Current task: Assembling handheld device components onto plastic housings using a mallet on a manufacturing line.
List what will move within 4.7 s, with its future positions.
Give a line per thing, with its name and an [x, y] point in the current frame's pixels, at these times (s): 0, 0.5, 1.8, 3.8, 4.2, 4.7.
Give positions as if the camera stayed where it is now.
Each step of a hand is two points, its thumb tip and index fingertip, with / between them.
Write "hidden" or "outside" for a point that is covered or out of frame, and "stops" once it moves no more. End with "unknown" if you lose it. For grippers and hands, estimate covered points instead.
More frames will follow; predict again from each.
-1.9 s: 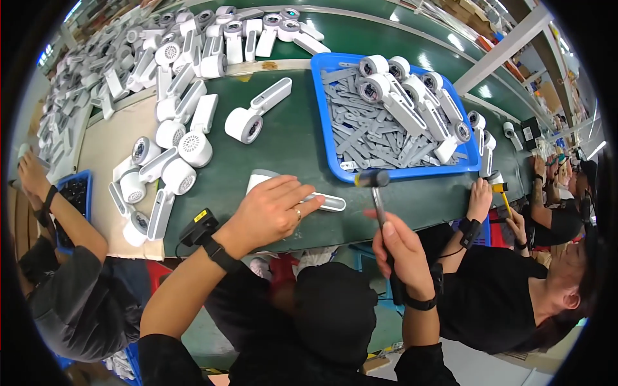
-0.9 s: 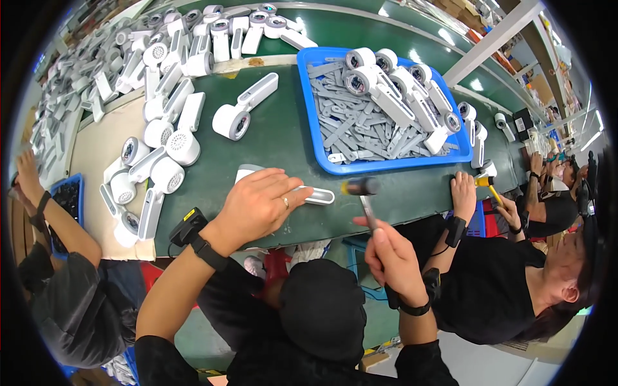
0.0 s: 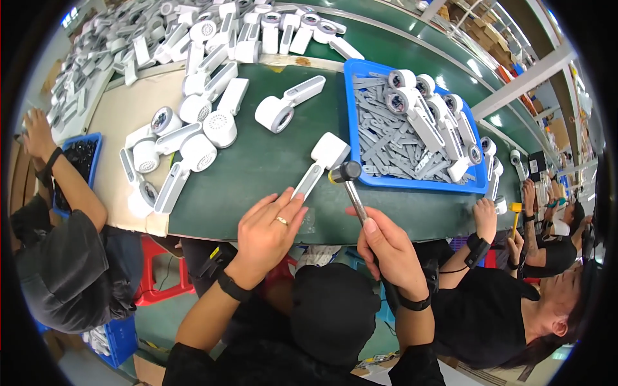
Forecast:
mallet with yellow and black head: [358, 205] [336, 200] [389, 193] [386, 193] [405, 193] [421, 196]
white handheld fan: [415, 116] [415, 116] [415, 116] [404, 97] [285, 188] [287, 191]
left hand: [302, 210]/[301, 194] [302, 208]/[302, 195] [290, 203]/[277, 178] [383, 96]/[387, 67] [272, 190]/[274, 149] [300, 180]/[297, 136]
right hand: [369, 219]/[348, 213] [350, 218]/[335, 205] [376, 209]/[370, 197] [374, 205]/[371, 201] [389, 199]/[386, 197] [407, 200]/[403, 198]

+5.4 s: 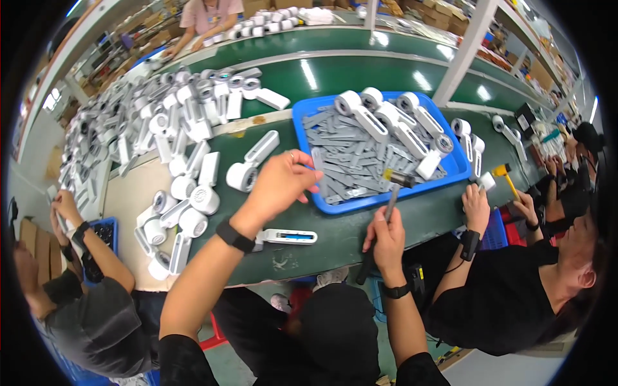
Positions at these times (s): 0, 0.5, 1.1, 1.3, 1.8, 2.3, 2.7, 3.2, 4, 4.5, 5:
mallet with yellow and black head: [391, 204] [354, 209] [362, 211] [368, 212] [347, 206] [333, 216] [328, 213] [331, 215] [334, 215] [359, 247] [355, 255]
white handheld fan: [273, 235] [273, 235] [281, 233] [286, 236] [286, 229] [286, 234] [288, 234] [290, 235] [287, 233] [282, 231] [282, 233]
grey plastic cover strip: [311, 171] [309, 217] [329, 213] [335, 212] [306, 224] [299, 234] [298, 234] [299, 235] [309, 235] stops
left hand: [321, 173]/[314, 172] [307, 224]/[302, 218] [268, 247]/[251, 215] [268, 227]/[249, 215] [286, 243]/[272, 220] [284, 243]/[278, 225] [287, 244]/[279, 229] [289, 246]/[281, 233] [301, 244]/[296, 237] stops
right hand: [378, 213]/[376, 214] [337, 223]/[336, 218] [346, 222]/[344, 218] [350, 222]/[349, 219] [329, 224]/[333, 224] [322, 233]/[328, 232] [320, 234]/[327, 233] [317, 232]/[316, 232] [323, 230]/[320, 225] [356, 263]/[348, 240] [352, 269]/[346, 240]

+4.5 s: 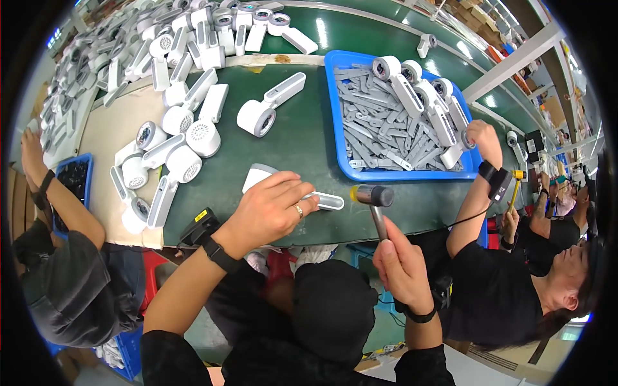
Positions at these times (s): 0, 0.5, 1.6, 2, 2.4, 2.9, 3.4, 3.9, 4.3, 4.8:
mallet with yellow and black head: [380, 225] [373, 233] [357, 194] [370, 190] [368, 186] [336, 178] [342, 172] [314, 185] [344, 172] [331, 174]
white handheld fan: [292, 191] [292, 193] [306, 168] [302, 164] [296, 167] stops
grey plastic cover strip: [323, 201] [323, 202] [313, 197] [294, 185] [281, 176] stops
left hand: [313, 207]/[311, 200] [314, 206]/[310, 200] [306, 194]/[317, 189] [278, 195]/[282, 168] [269, 196]/[275, 176] [273, 196]/[275, 179] stops
right hand: [374, 242]/[367, 215] [368, 248]/[366, 215] [342, 208]/[345, 191] [375, 198]/[357, 187] [375, 202]/[362, 179] [340, 197]/[329, 172] [341, 197]/[336, 173] [328, 205]/[323, 171] [342, 197]/[339, 167] [333, 204]/[331, 170]

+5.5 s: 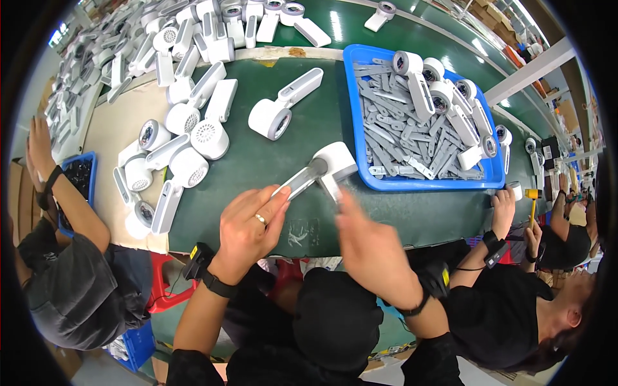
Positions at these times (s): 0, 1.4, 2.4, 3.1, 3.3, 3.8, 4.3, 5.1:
mallet with yellow and black head: [334, 193] [346, 181] [339, 184] [375, 200] [379, 198] [383, 191] [385, 190] [389, 188]
white handheld fan: [315, 171] [312, 173] [310, 174] [295, 177] [292, 173] [288, 170] [289, 185] [280, 174]
grey plastic cover strip: [297, 181] [295, 184] [292, 184] [273, 181] [270, 178] [266, 181] [266, 187] [266, 195]
left hand: [280, 205]/[287, 188] [280, 206]/[286, 189] [276, 208]/[284, 194] [261, 200]/[261, 182] [258, 199]/[257, 181] [258, 201]/[253, 182] [251, 214]/[259, 201] [271, 213]/[254, 190]
right hand: [351, 219]/[352, 179] [351, 217]/[352, 165] [349, 229]/[350, 164] [376, 218]/[377, 180] [381, 216]/[382, 179] [388, 205]/[380, 176] [389, 199]/[369, 185] [392, 196]/[373, 182]

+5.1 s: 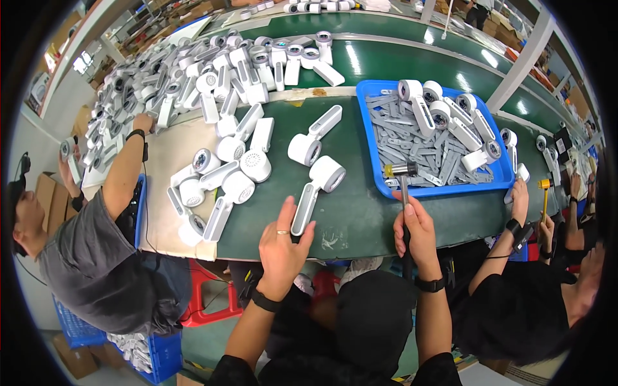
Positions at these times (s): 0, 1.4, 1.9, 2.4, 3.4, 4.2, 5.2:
mallet with yellow and black head: [406, 198] [353, 204] [365, 205] [396, 211] [384, 204] [455, 202] [460, 207]
white handheld fan: [315, 191] [339, 198] [341, 199] [334, 196] [343, 213] stops
grey plastic cover strip: [304, 208] [327, 205] [326, 205] [313, 201] hidden hidden hidden
left hand: [308, 224]/[294, 203] [315, 222]/[313, 210] [313, 222]/[310, 210] [308, 215]/[285, 182] [324, 218]/[317, 203] [403, 140]/[400, 133] [393, 126]/[391, 124]
right hand: [409, 204]/[393, 195] [361, 231]/[348, 192] [372, 226]/[364, 190] [391, 227]/[396, 193] [374, 224]/[371, 203] [438, 206]/[432, 203] [444, 209]/[438, 205]

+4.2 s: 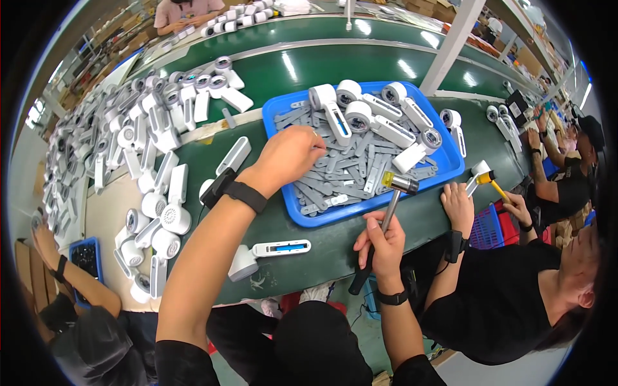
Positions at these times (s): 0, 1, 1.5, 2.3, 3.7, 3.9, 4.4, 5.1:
mallet with yellow and black head: [391, 210] [399, 213] [396, 213] hidden [385, 212] [385, 210] [342, 206] [313, 228]
white handheld fan: [265, 254] [265, 254] [265, 254] [265, 254] [265, 254] [265, 254] [265, 254] [253, 248]
grey plastic cover strip: hidden hidden hidden [295, 111] [299, 100] [284, 109] [290, 228] [276, 247]
left hand: [320, 155]/[317, 147] [308, 142]/[307, 139] [339, 186]/[327, 154] [279, 120]/[279, 112] [289, 99]/[289, 99] [259, 115]/[258, 118] [262, 235]/[264, 232] [262, 256]/[253, 238]

